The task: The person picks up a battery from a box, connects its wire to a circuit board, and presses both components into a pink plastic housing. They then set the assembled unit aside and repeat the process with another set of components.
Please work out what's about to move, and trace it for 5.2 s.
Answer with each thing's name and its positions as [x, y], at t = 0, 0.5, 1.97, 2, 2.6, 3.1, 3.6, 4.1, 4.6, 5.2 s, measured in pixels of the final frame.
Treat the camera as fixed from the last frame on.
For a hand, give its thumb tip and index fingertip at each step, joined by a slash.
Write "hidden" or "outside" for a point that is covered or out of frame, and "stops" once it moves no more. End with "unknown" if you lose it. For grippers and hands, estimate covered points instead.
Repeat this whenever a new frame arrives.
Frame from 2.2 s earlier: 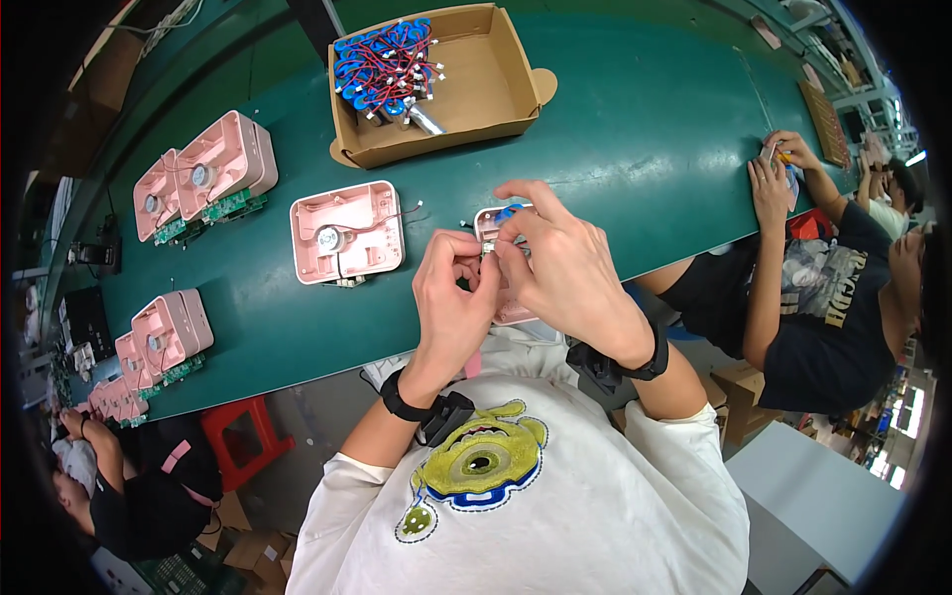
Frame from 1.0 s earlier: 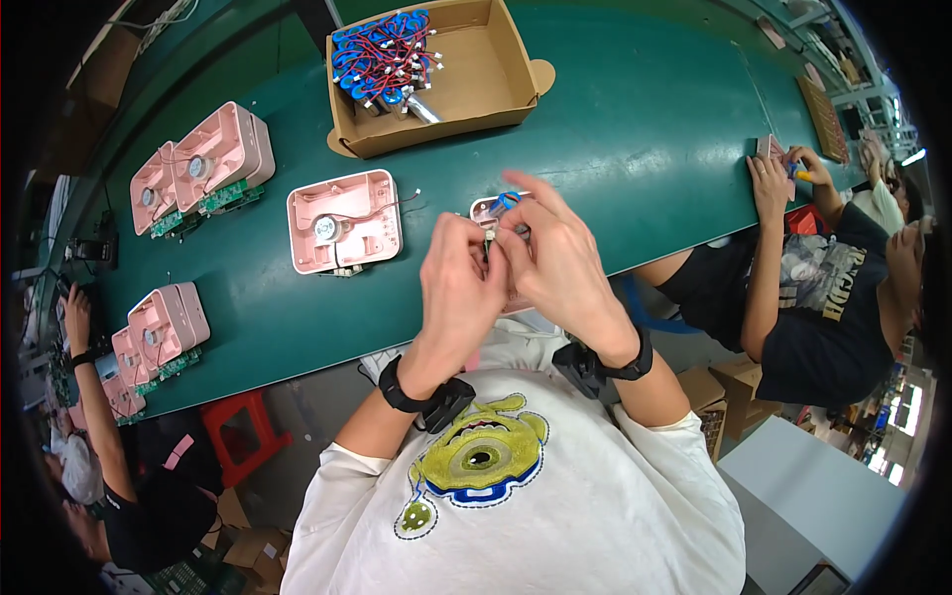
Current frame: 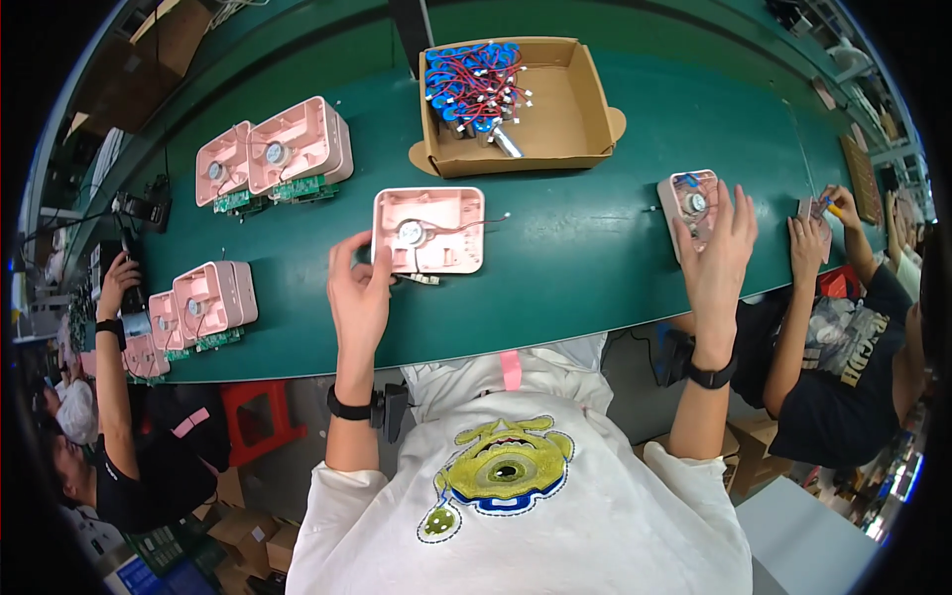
pink plastic housing: [428, 231] [513, 243] [543, 250] [543, 250] [547, 260] stops
green circuit board: [640, 272] [697, 227] stops
green circuit board: [422, 278] [478, 274] [484, 227] [484, 227] [485, 230] [497, 240] [503, 245] [503, 254] [499, 246] [497, 246]
left hand: [386, 252]/[377, 240] [452, 232]/[448, 214] [489, 231]/[487, 219] [489, 233]/[487, 219] [490, 236]/[490, 223] [502, 248]/[500, 230] [507, 254]/[503, 234] [503, 262]/[502, 241] [501, 255]/[500, 238] [502, 252]/[499, 235]
right hand: [684, 226]/[715, 189] [557, 243]/[556, 220] [574, 197]/[565, 200] [574, 199]/[564, 201] [549, 255]/[549, 248] [520, 240]/[527, 232] [528, 239]/[538, 227] [528, 246]/[543, 230] [522, 240]/[540, 214] [525, 93]/[514, 77]

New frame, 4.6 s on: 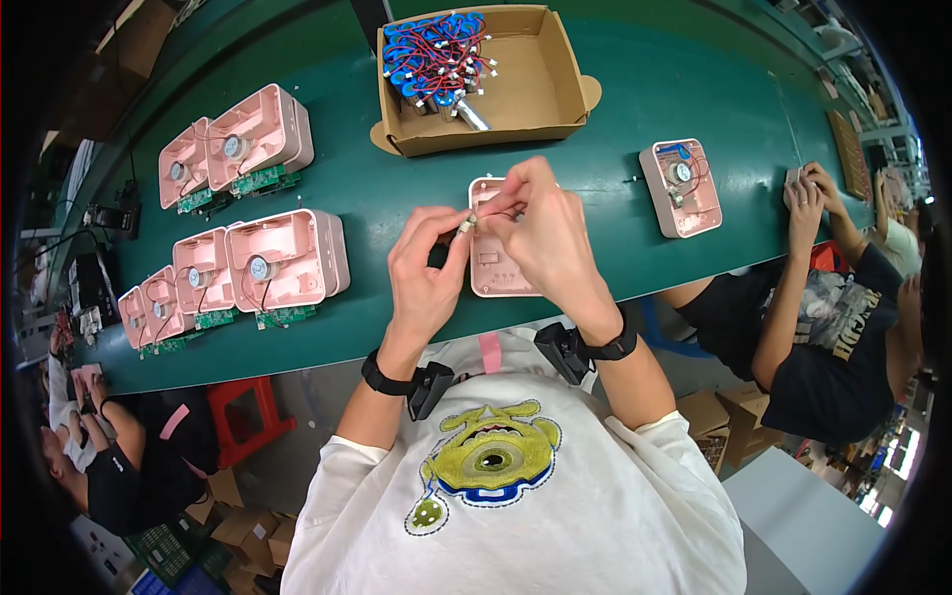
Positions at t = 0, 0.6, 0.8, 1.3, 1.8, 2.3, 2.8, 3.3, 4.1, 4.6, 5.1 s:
pink plastic housing: [512, 238] [512, 238] [512, 238] [512, 238] [512, 238] [512, 238] [512, 238] [519, 239] [627, 188] [697, 175] [697, 175]
blue battery with wire: hidden hidden [491, 57] [500, 214] [525, 189] [528, 191] [529, 190] [504, 205] [633, 184] [700, 155] [700, 155]
green circuit board: [466, 226] [462, 226] [465, 226] [466, 222] [475, 223] [477, 226] [479, 227] [508, 277] hidden hidden [713, 222]
left hand: [468, 235]/[466, 217] [469, 231]/[465, 214] [472, 232]/[468, 216] [475, 232]/[468, 219] [477, 233]/[470, 216] [476, 233]/[473, 217] [478, 232]/[477, 216] [487, 246]/[482, 237] [442, 289]/[444, 281] [236, 333]/[223, 334] [134, 319]/[117, 332]
right hand: [489, 219]/[507, 190] [486, 64]/[474, 48] [510, 34]/[504, 23] [538, 169]/[526, 165] [496, 221]/[501, 217] [501, 224]/[504, 223] [498, 225]/[505, 227] [503, 302]/[549, 210] [614, 229]/[652, 182] [592, 201]/[633, 118] [344, 307]/[289, 226]

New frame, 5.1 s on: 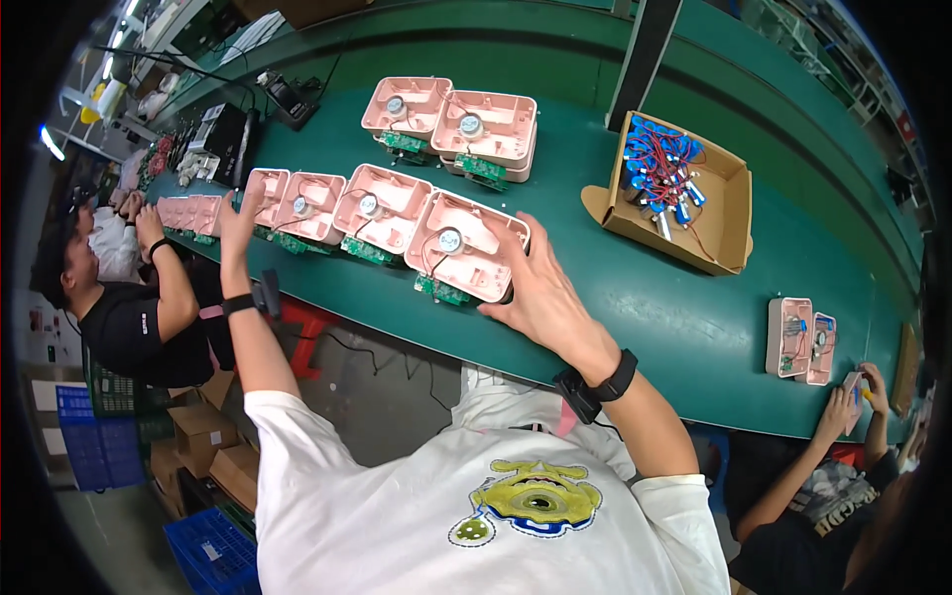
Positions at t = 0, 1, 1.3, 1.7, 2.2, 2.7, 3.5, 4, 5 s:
pink plastic housing: [467, 245] [545, 276] [548, 289] [617, 359] [637, 345] [626, 364] stops
pink plastic housing: [470, 265] [543, 291] [542, 303] [598, 362] [605, 366] [612, 370] stops
stack of pink housings: [382, 208] [445, 218] stops
stack of pink housings: [309, 207] [346, 198] stops
stack of pink housings: [265, 198] [300, 177] [305, 173] [296, 170] stops
green circuit board: [442, 292] [502, 325] [498, 337] [544, 357] [560, 328] [562, 303] [574, 296] [576, 307] [585, 316]
left hand: [258, 192]/[230, 189] [309, 193]/[280, 171] [300, 183]/[282, 165] [481, 371]/[487, 334] [559, 356]/[561, 315] [563, 318]/[563, 292] [582, 312]/[579, 290] [579, 322]/[577, 299] [582, 332]/[589, 308]
right hand: [489, 310]/[491, 220] [558, 343]/[577, 245] [562, 361]/[588, 262] [572, 417]/[653, 367] [576, 358]/[571, 318] [669, 306]/[656, 292] [633, 307]/[633, 308] [602, 319]/[608, 323] [615, 319]/[616, 318]

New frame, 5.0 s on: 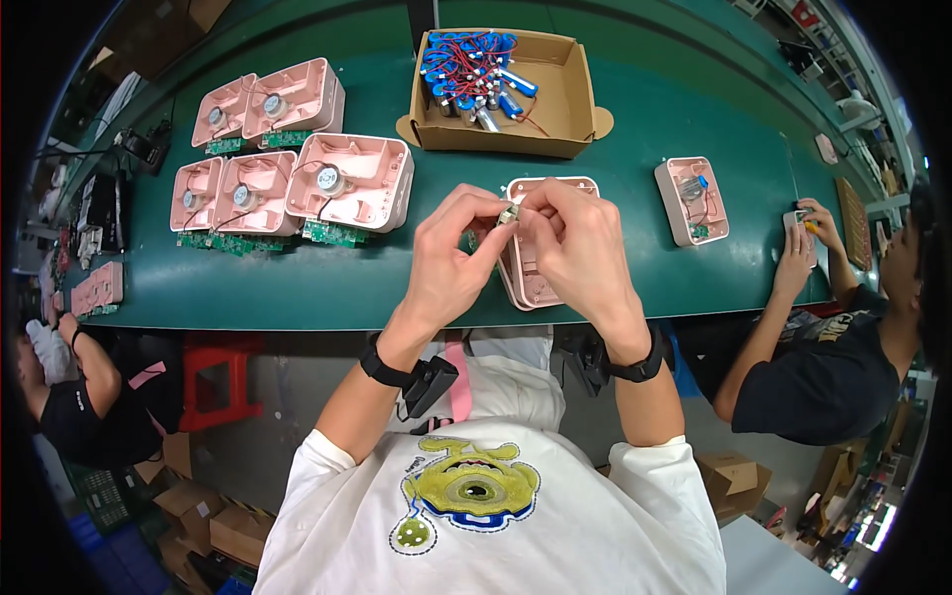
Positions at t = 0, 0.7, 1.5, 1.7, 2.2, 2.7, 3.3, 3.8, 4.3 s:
pink plastic housing: [553, 242] [553, 242] [553, 242] [553, 242] [553, 242] [553, 242] [553, 242] [553, 242] [553, 217]
blue battery with wire: [509, 104] [509, 101] [556, 103] [562, 107] [576, 193] [534, 181] [532, 183] [554, 198] [538, 207]
green circuit board: [506, 217] [499, 217] [497, 214] [497, 210] [506, 201] [514, 207] [519, 213] [508, 205] [538, 273]
left hand: [508, 231]/[507, 209] [506, 224]/[497, 206] [506, 220]/[498, 204] [508, 214]/[501, 198] [517, 206]/[510, 189] [519, 209]/[515, 195] [523, 214]/[520, 201] [517, 208]/[516, 194] [540, 269]/[534, 261]
right hand: [533, 210]/[533, 209] [552, 133]/[547, 121] [568, 46]/[554, 48] [595, 56]/[578, 50] [591, 184]/[588, 177] [541, 207]/[546, 201] [547, 210]/[550, 207] [584, 227]/[592, 199] [559, 233]/[568, 225]

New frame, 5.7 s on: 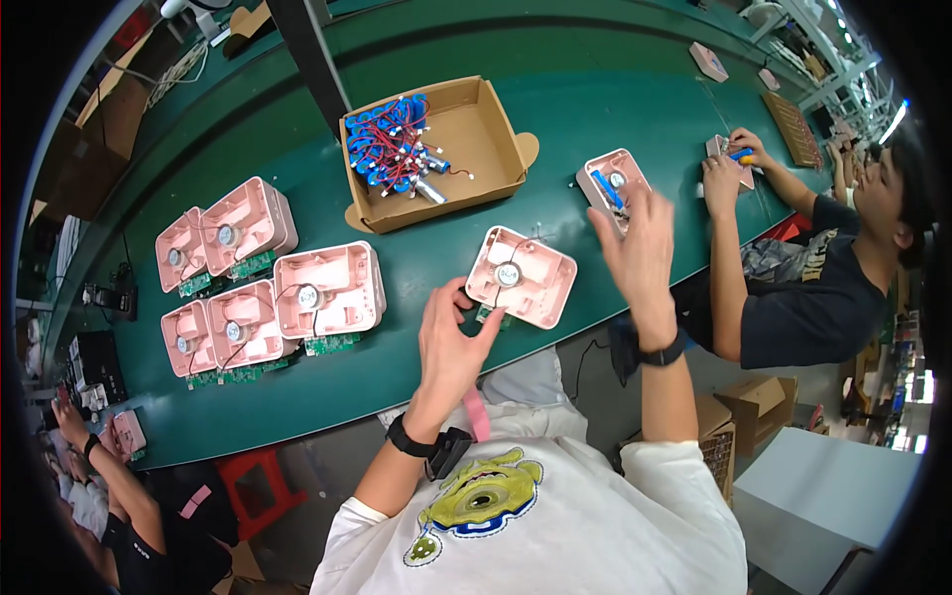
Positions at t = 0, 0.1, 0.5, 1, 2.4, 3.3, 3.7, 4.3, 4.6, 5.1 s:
blue battery with wire: hidden hidden hidden hidden [439, 163] [439, 163] [439, 163] [439, 163] [445, 164] [517, 237]
green circuit board: [491, 315] [481, 305] [464, 292] [470, 292] [476, 276] [480, 266] [483, 267] [483, 279] [484, 286] [483, 291]
left hand: [499, 310]/[467, 277] [489, 305]/[460, 272] [464, 285]/[452, 269] [467, 280]/[462, 268] [489, 274]/[485, 260] [487, 272]/[486, 270] [489, 271]/[486, 269] [491, 280]/[486, 269] [492, 287]/[486, 274] [490, 290]/[483, 278]
right hand: [599, 219]/[621, 196] [566, 246]/[579, 225] [559, 229]/[552, 217] [553, 255]/[546, 242] [512, 271]/[507, 262] unknown

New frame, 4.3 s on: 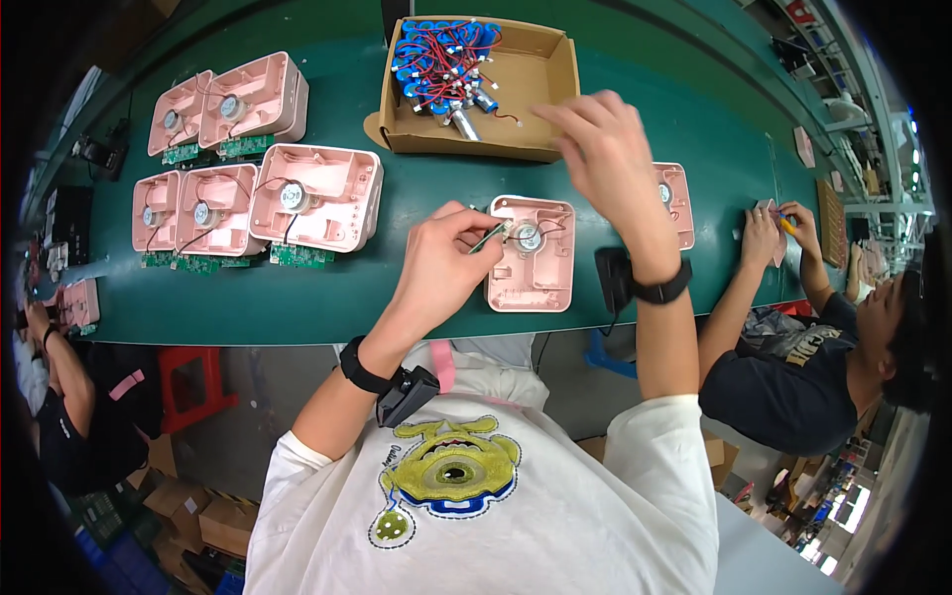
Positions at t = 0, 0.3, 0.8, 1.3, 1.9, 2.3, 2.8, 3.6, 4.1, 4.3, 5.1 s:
blue battery with wire: [483, 100] [489, 103] [548, 204] [559, 244] [543, 264] [546, 258] [549, 249] [556, 251] [515, 237] [514, 224] [532, 246]
green circuit board: [488, 237] [486, 244] [482, 249] [486, 254] [490, 257] [496, 260] [496, 256] [518, 288] [521, 287] [517, 281] hidden
left hand: [495, 240]/[493, 226] [493, 247]/[491, 232] [491, 250]/[487, 235] [497, 252]/[488, 235] [499, 252]/[499, 232] [503, 259]/[505, 239] [505, 257]/[504, 229] [502, 311]/[505, 272] [503, 309]/[505, 272] [499, 305]/[502, 260] [506, 302]/[555, 229]
right hand: [563, 138]/[548, 119] [533, 109]/[523, 94] [607, 157]/[594, 137] [547, 226]/[546, 221] [526, 244]/[530, 246] [526, 249]/[527, 251] [566, 264]/[574, 239] [560, 286]/[564, 235] [524, 260]/[527, 219] [530, 265]/[538, 239] [543, 291]/[547, 285]

